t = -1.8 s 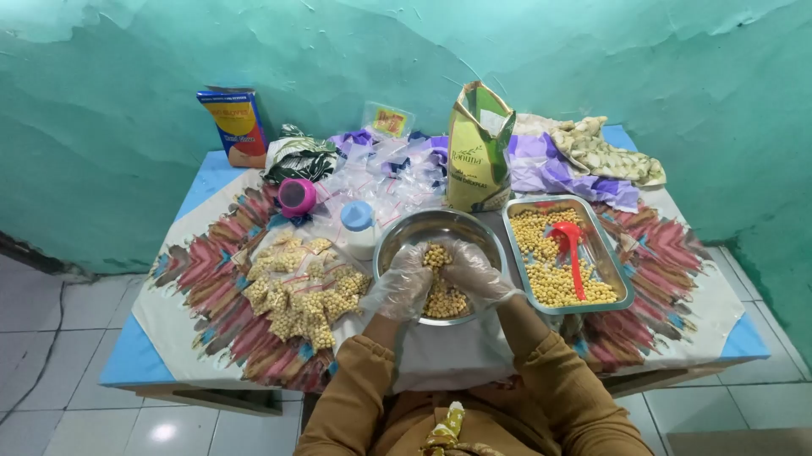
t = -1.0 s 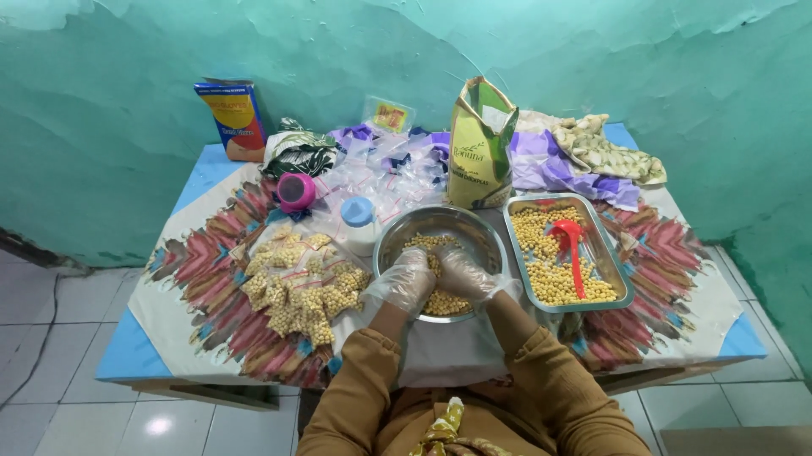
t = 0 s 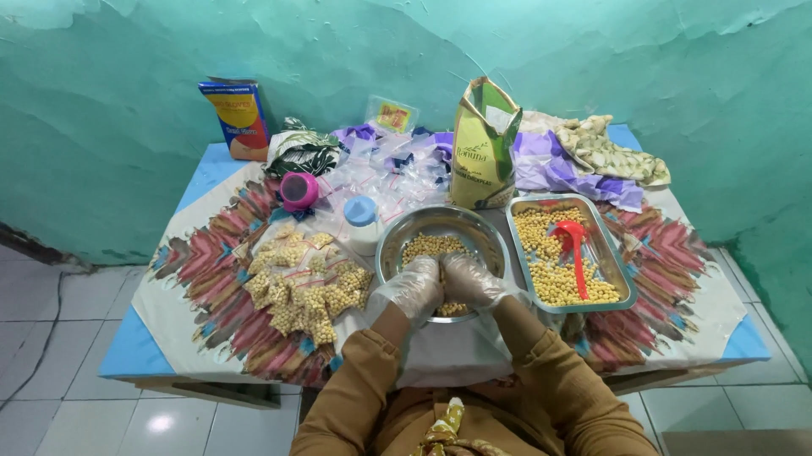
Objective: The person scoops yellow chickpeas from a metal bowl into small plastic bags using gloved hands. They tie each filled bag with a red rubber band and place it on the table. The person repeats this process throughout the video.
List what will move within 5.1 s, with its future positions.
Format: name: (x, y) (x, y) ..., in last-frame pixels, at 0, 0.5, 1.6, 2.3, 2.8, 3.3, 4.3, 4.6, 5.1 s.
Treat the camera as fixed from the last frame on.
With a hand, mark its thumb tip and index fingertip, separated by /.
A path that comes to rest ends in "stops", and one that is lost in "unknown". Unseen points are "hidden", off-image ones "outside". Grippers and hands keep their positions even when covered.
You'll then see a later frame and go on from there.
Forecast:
left hand: (450, 286)/(438, 273) (430, 249)/(428, 226) (433, 261)/(432, 235) (433, 287)/(438, 259) (431, 283)/(417, 250) (448, 280)/(439, 276) (447, 274)/(447, 257) (435, 274)/(449, 253) (443, 248)/(443, 242)
right hand: (440, 296)/(437, 279) (462, 252)/(445, 230) (444, 251)/(438, 232) (442, 286)/(432, 263) (458, 269)/(455, 239) (435, 282)/(437, 275) (450, 251)/(446, 252) (452, 250)/(447, 254) (449, 239)/(442, 235)

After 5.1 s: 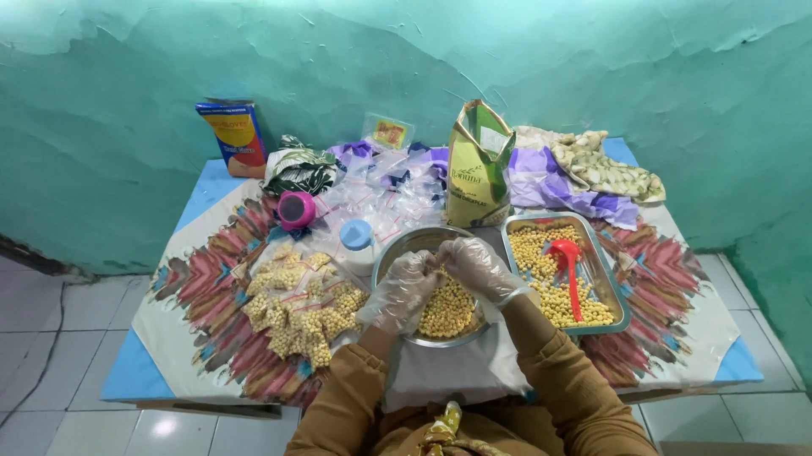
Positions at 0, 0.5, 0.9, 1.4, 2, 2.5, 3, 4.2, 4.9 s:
small clear plastic zip bag: hidden hidden hidden (418, 186) (421, 184) (436, 235) (435, 245) (434, 253) (433, 256)
left hand: (441, 275)/(441, 270) (423, 208)/(424, 192) (424, 184)/(424, 170) (423, 178)/(421, 159) (422, 196)/(410, 171) (435, 236)/(425, 227) (440, 247)/(432, 243) (443, 256)/(433, 239) (443, 263)/(440, 245)
right hand: (447, 266)/(440, 263) (425, 204)/(419, 200) (417, 174)/(420, 178) (416, 187)/(415, 196) (432, 186)/(425, 173) (440, 237)/(438, 221) (449, 250)/(441, 226) (439, 251)/(434, 245) (440, 258)/(437, 255)

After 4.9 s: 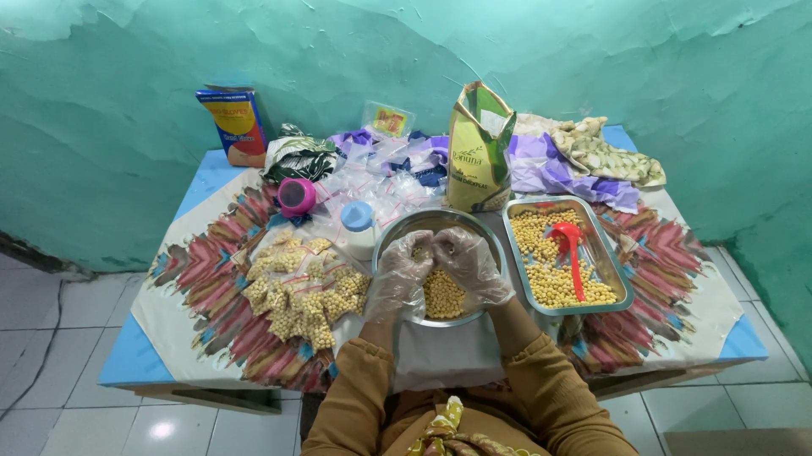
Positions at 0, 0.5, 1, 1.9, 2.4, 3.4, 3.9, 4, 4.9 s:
left hand: (437, 253)/(434, 235) (445, 261)/(442, 243) (439, 250)/(443, 245) (446, 254)/(428, 230) (448, 258)/(432, 235) (451, 267)/(438, 242) (441, 253)/(424, 234) (441, 253)/(425, 234) (455, 257)/(442, 238)
right hand: (435, 248)/(432, 244) (428, 252)/(429, 253) (424, 257)/(430, 256) (430, 293)/(442, 268) (449, 264)/(443, 258) (440, 236)/(425, 225) (437, 301)/(437, 271) (433, 305)/(435, 280) (443, 248)/(436, 240)

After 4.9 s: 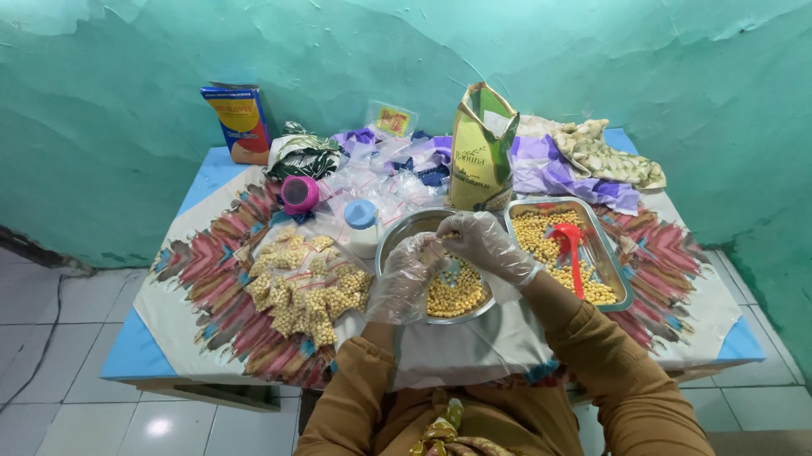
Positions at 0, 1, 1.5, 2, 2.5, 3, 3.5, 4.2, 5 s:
small clear plastic zip bag: (431, 255) (431, 254) (413, 246) (416, 248) (428, 255) (429, 256) (422, 253) (411, 247) (432, 259)
left hand: (457, 255)/(445, 236) (457, 258)/(445, 241) (437, 237)/(421, 223) (444, 243)/(428, 225) (454, 256)/(447, 241) (451, 252)/(444, 241) (446, 242)/(434, 231) (433, 247)/(417, 228) (454, 272)/(446, 249)
right hand: (445, 246)/(439, 237) (445, 238)/(436, 234) (438, 302)/(436, 279) (446, 280)/(439, 277) (440, 250)/(432, 245) (436, 246)/(428, 238) (454, 251)/(444, 243) (434, 295)/(436, 294) (443, 258)/(435, 254)

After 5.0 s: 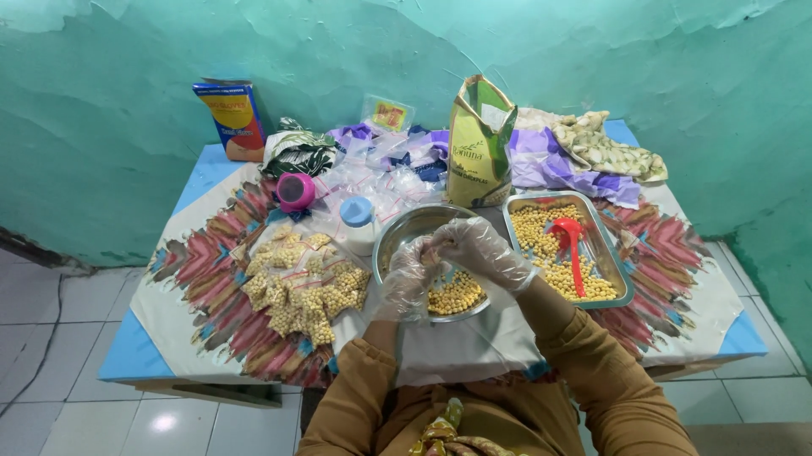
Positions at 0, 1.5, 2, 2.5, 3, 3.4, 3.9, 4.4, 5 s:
small clear plastic zip bag: (429, 256) (429, 253) (412, 245) (415, 248) (426, 252) (429, 251) (421, 251) (418, 258) (366, 273)
left hand: (451, 268)/(443, 245) (461, 260)/(439, 237) (443, 243)/(420, 227) (444, 249)/(422, 231) (448, 253)/(438, 237) (452, 258)/(439, 243) (438, 251)/(429, 235) (424, 246)/(430, 245) (359, 257)/(377, 269)
right hand: (439, 255)/(432, 251) (438, 236)/(432, 218) (414, 301)/(421, 283) (442, 263)/(435, 259) (434, 245)/(424, 236) (438, 233)/(424, 223) (428, 252)/(428, 245) (419, 248)/(422, 239) (370, 259)/(373, 270)

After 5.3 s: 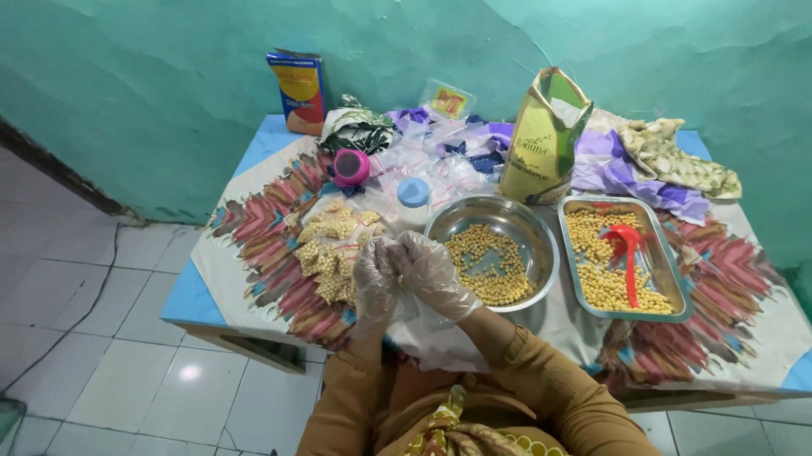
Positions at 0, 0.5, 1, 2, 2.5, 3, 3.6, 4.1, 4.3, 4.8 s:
small clear plastic zip bag: (391, 258) (334, 259) (329, 267) (343, 293) stops
small clear plastic zip bag: hidden hidden hidden hidden hidden (474, 180) (474, 200) (484, 226) (487, 223) (459, 214)
left hand: (382, 241)/(395, 254) (333, 262)/(330, 269) (334, 275)/(316, 254) (457, 191)/(465, 195) (483, 168)/(470, 162) (480, 160)/(472, 159) (477, 216)/(469, 209) (484, 224)/(480, 220) (481, 218)/(480, 216) (466, 208)/(462, 210)
right hand: (394, 244)/(396, 254) (341, 262)/(351, 262) (335, 280)/(329, 256) (443, 211)/(439, 186) (478, 174)/(476, 164) (472, 165)/(472, 165) (489, 192)/(490, 193) (492, 225)/(490, 218) (494, 217)/(494, 209) (497, 179)/(505, 157)

